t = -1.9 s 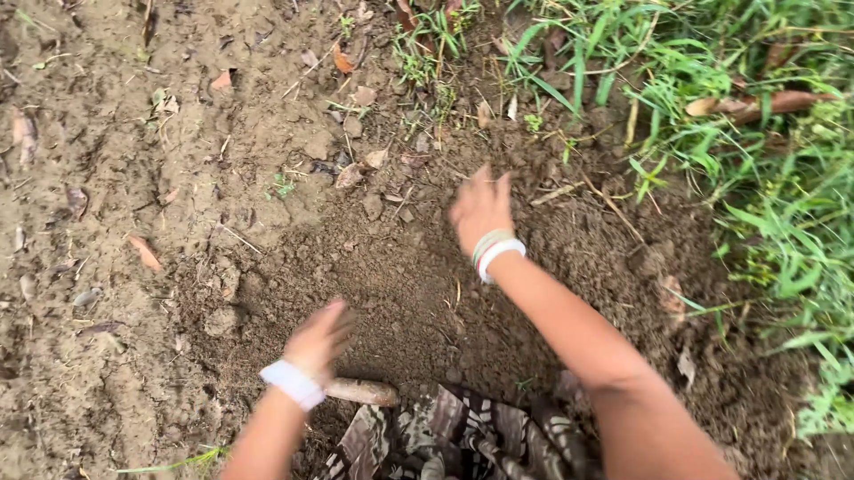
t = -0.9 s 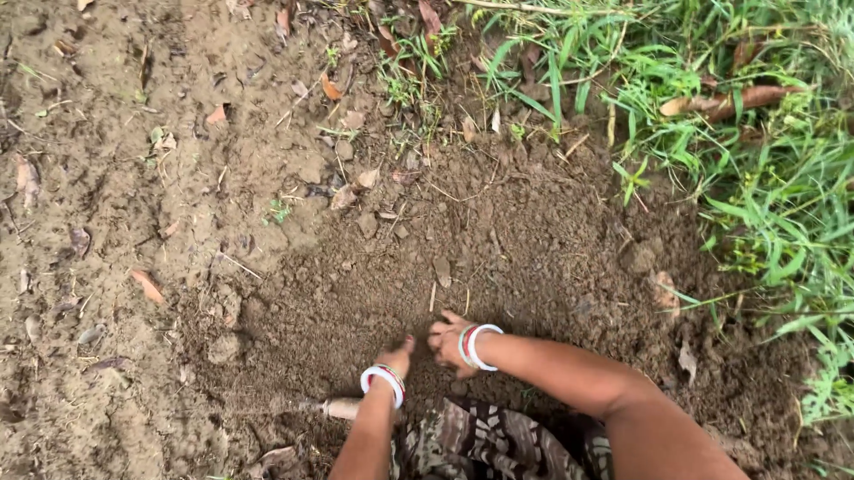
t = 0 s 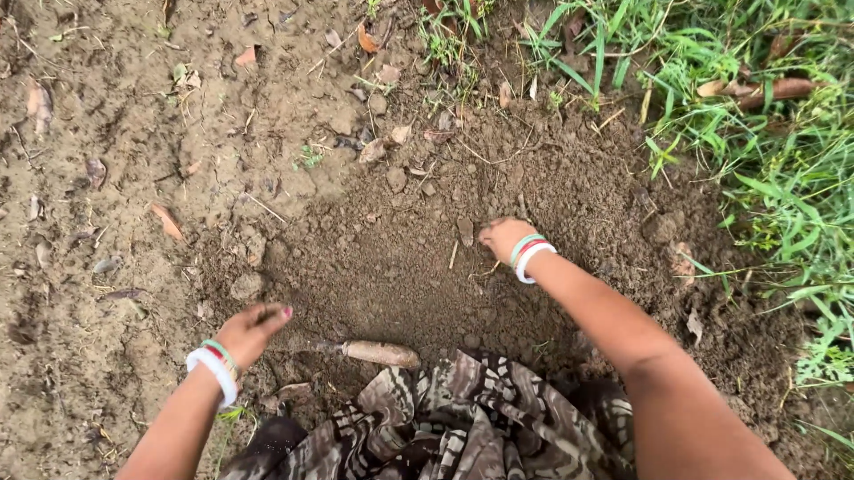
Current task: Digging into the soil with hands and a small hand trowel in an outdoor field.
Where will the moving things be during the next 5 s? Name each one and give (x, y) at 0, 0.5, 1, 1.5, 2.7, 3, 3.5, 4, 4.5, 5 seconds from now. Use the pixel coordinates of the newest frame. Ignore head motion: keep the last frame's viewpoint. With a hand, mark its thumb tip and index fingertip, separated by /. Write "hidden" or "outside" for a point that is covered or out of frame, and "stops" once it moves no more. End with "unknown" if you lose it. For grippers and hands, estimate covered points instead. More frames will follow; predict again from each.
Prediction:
hand trowel with wooden handle: (340, 348) (340, 348) (340, 348) (340, 348) (392, 280) (366, 257) (361, 228) (394, 235) (386, 220) (442, 271)
left hand: (293, 315)/(293, 312) (353, 309)/(347, 296) (333, 310)/(323, 297) (336, 289)/(326, 275) (340, 269)/(311, 264) (343, 267)/(330, 259) (346, 272)/(315, 247) (349, 280)/(318, 254) (348, 284)/(316, 254) (341, 281)/(311, 250)
right hand: (487, 251)/(480, 247) (477, 288)/(479, 283) (500, 282)/(509, 281) (429, 323)/(433, 318) (419, 320)/(418, 294) (381, 290)/(384, 269) (377, 272)/(385, 246) (407, 279)/(416, 251) (398, 267)/(408, 243) (462, 317)/(465, 284)

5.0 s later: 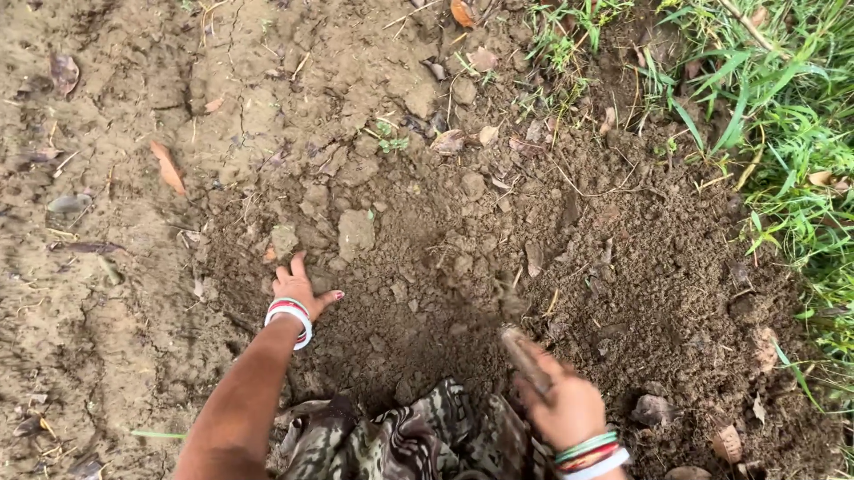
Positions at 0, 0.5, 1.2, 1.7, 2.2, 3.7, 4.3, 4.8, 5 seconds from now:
hand trowel with wooden handle: (506, 328) (474, 278) (510, 275) (516, 268) hidden (519, 292) stops
left hand: (341, 297)/(301, 252) (343, 300)/(302, 253) (338, 303)/(297, 256) (336, 296)/(293, 259) (378, 238)/(339, 209) (572, 189)/(573, 171) (438, 310)/(437, 287) (434, 305)/(446, 306) (582, 273)/(579, 253)
right hand: (519, 379)/(522, 340) (488, 328)/(490, 317) (514, 329)/(518, 298) (505, 316)/(517, 289) (496, 318)/(512, 279) (753, 228)/(725, 210) (439, 324)/(450, 308) (457, 322)/(456, 315) (599, 304)/(604, 282)

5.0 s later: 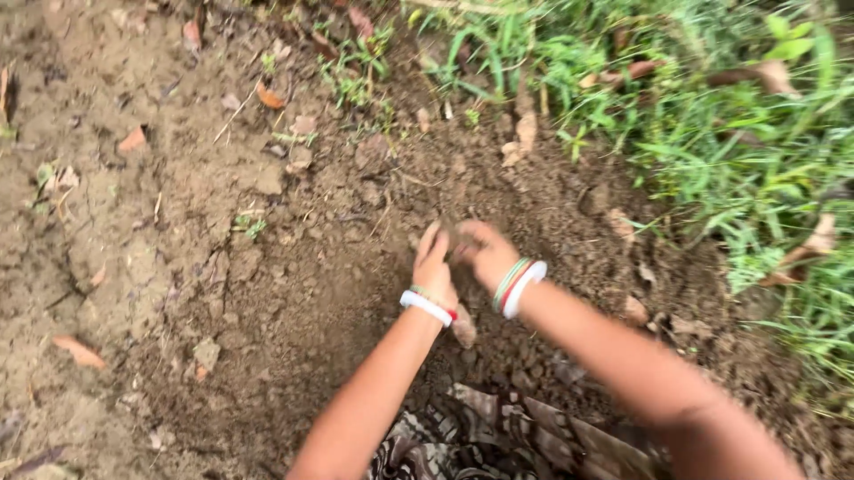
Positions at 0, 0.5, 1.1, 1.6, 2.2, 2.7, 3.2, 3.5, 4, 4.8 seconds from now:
hand trowel with wooden handle: (454, 304) (454, 304) (308, 292) stops
left hand: (437, 236)/(435, 223) (399, 266)/(395, 266) (384, 336)/(372, 331) (430, 339)/(417, 335) (507, 277)/(497, 275) (598, 331)/(566, 306) (478, 298)/(441, 285) (462, 309)/(444, 299) (369, 365)/(327, 356) (378, 348)/(359, 342)
right hand: (460, 251)/(457, 233) (480, 272)/(482, 261) (359, 289)/(337, 277) (452, 345)/(426, 326) (543, 255)/(522, 246) (611, 319)/(594, 315) (515, 224)/(482, 219) (441, 191)/(426, 181) (358, 336)/(332, 318) (393, 355)/(367, 340)

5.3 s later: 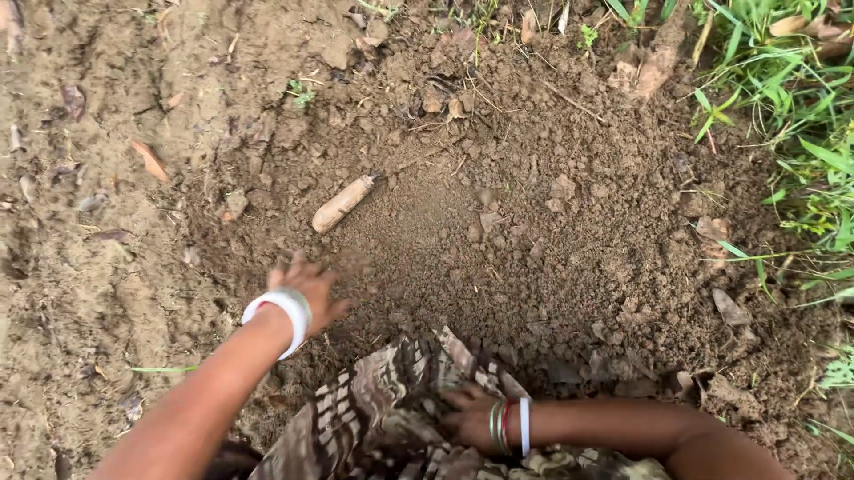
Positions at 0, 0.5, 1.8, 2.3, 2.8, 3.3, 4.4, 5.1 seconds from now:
hand trowel with wooden handle: (372, 179) (372, 179) (372, 179) (372, 179) (372, 179) (372, 179) (372, 179) (470, 236)
left hand: (352, 310)/(341, 274) (338, 308)/(331, 277) (472, 372)/(487, 334) (652, 430)/(663, 344) (494, 343)/(521, 306) (404, 302)/(415, 283) (350, 291)/(338, 257) (354, 297)/(333, 254)
right hand: (468, 425)/(445, 426) (440, 421)/(425, 416) (475, 365)/(494, 340) (719, 381)/(706, 372) (511, 376)/(514, 348) (650, 415)/(659, 378) (574, 288)/(586, 265) (455, 289)/(475, 245)

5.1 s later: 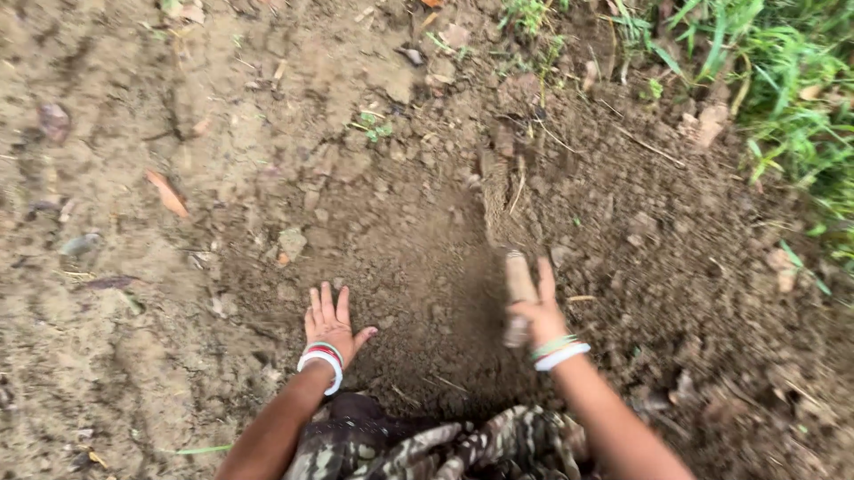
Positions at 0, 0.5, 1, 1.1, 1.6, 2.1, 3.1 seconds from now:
hand trowel with wooden handle: (511, 251) (624, 178) (628, 340) (612, 337) (534, 300) (467, 252) (425, 272)
right hand: (511, 306)/(522, 259) (667, 277)/(635, 246) (687, 412)/(667, 367) (654, 392)/(637, 348) (554, 351)/(547, 297) (483, 301)/(487, 259) (447, 329)/(435, 285)

